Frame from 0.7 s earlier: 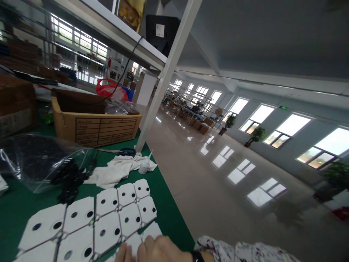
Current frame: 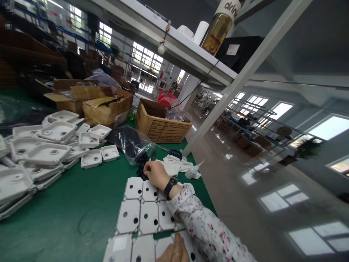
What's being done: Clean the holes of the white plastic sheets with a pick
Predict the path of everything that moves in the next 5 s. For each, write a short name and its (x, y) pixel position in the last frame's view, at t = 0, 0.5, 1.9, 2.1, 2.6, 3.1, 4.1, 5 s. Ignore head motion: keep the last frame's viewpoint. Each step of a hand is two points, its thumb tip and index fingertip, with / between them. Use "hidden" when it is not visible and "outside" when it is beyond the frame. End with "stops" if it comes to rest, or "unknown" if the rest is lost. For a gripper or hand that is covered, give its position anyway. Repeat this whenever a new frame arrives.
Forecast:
small black round plug: (145, 171) (170, 187) outside outside outside stops
small black round plug: hidden hidden hidden hidden hidden hidden (152, 177) (184, 261)
right hand: (145, 174)/(144, 174) (170, 185)/(168, 183) outside outside outside (202, 258)/outside (155, 181)/(151, 180) (183, 256)/outside

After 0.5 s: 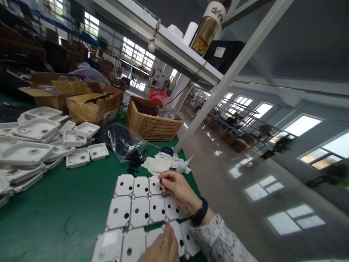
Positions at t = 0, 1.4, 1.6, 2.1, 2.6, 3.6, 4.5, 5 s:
small black round plug: (161, 181) (165, 253) (164, 252) (165, 255) stops
small black round plug: hidden hidden hidden hidden hidden (144, 172) (173, 244) outside
left hand: (172, 249)/(175, 236) outside/(161, 258) outside/(163, 257) outside/(162, 258) outside/(184, 252) outside/(180, 252) (147, 247)/(153, 242) (136, 255)/(147, 241)
right hand: (161, 179)/(160, 178) outside (170, 261)/outside (172, 250)/(173, 257) (190, 242)/(189, 249) (147, 176)/(143, 176) (173, 241)/(173, 248) (147, 261)/outside

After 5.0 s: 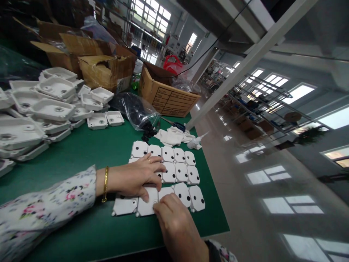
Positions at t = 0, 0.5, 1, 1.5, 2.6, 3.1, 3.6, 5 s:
small black round plug: hidden hidden hidden hidden (159, 138) (181, 185) hidden hidden
left hand: (151, 202)/(159, 194) (149, 202)/(159, 193) (148, 202)/(158, 193) (149, 204)/(158, 193) (153, 184)/(160, 187) (152, 185)/(162, 174) (113, 222)/(128, 209) (117, 222)/(131, 204)
right hand: (159, 208)/(153, 213) (157, 208)/(154, 212) (161, 206)/(158, 209) (162, 212)/(154, 213) (164, 139)/(158, 138) (185, 190)/(181, 190) (136, 206)/(132, 215) (135, 202)/(134, 199)

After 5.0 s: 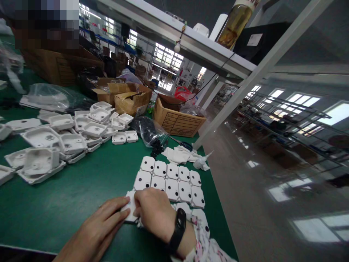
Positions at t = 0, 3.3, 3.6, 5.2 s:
green-handled screwdriver (pick): (165, 144) (170, 147) (177, 150) (140, 202)
right hand: (137, 211)/(137, 207) (165, 141)/(166, 144) (175, 144)/(173, 146) (140, 208)/(138, 204)

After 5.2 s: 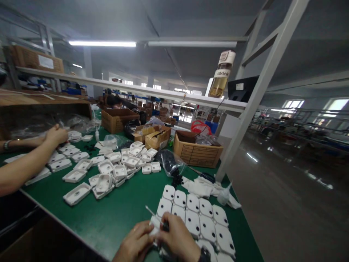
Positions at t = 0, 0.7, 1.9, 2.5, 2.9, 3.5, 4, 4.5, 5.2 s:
green-handled screwdriver (pick): (163, 225) outside hidden outside (255, 259) (220, 234) (226, 242) (190, 248) (182, 225)
right hand: (163, 230)/(161, 225) outside unknown

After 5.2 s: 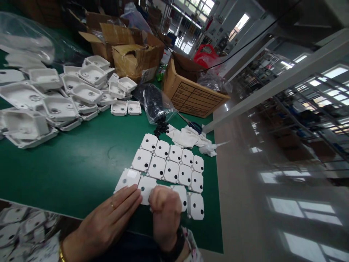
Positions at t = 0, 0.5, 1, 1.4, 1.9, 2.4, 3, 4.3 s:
green-handled screwdriver (pick): (161, 201) (162, 186) (107, 196) (148, 183) (166, 158) (136, 167) (173, 170) hidden
left hand: (125, 213)/(141, 202) (113, 210)/(129, 200) (102, 207)/(119, 198) (109, 205)/(121, 194) (125, 185)/(135, 171) unknown
right hand: (171, 188)/(156, 211) (180, 156)/(169, 179) (93, 182)/(103, 201) (157, 162)/(146, 187) (186, 134)/(174, 155) (127, 156)/(125, 170) (177, 154)/(169, 172) unknown

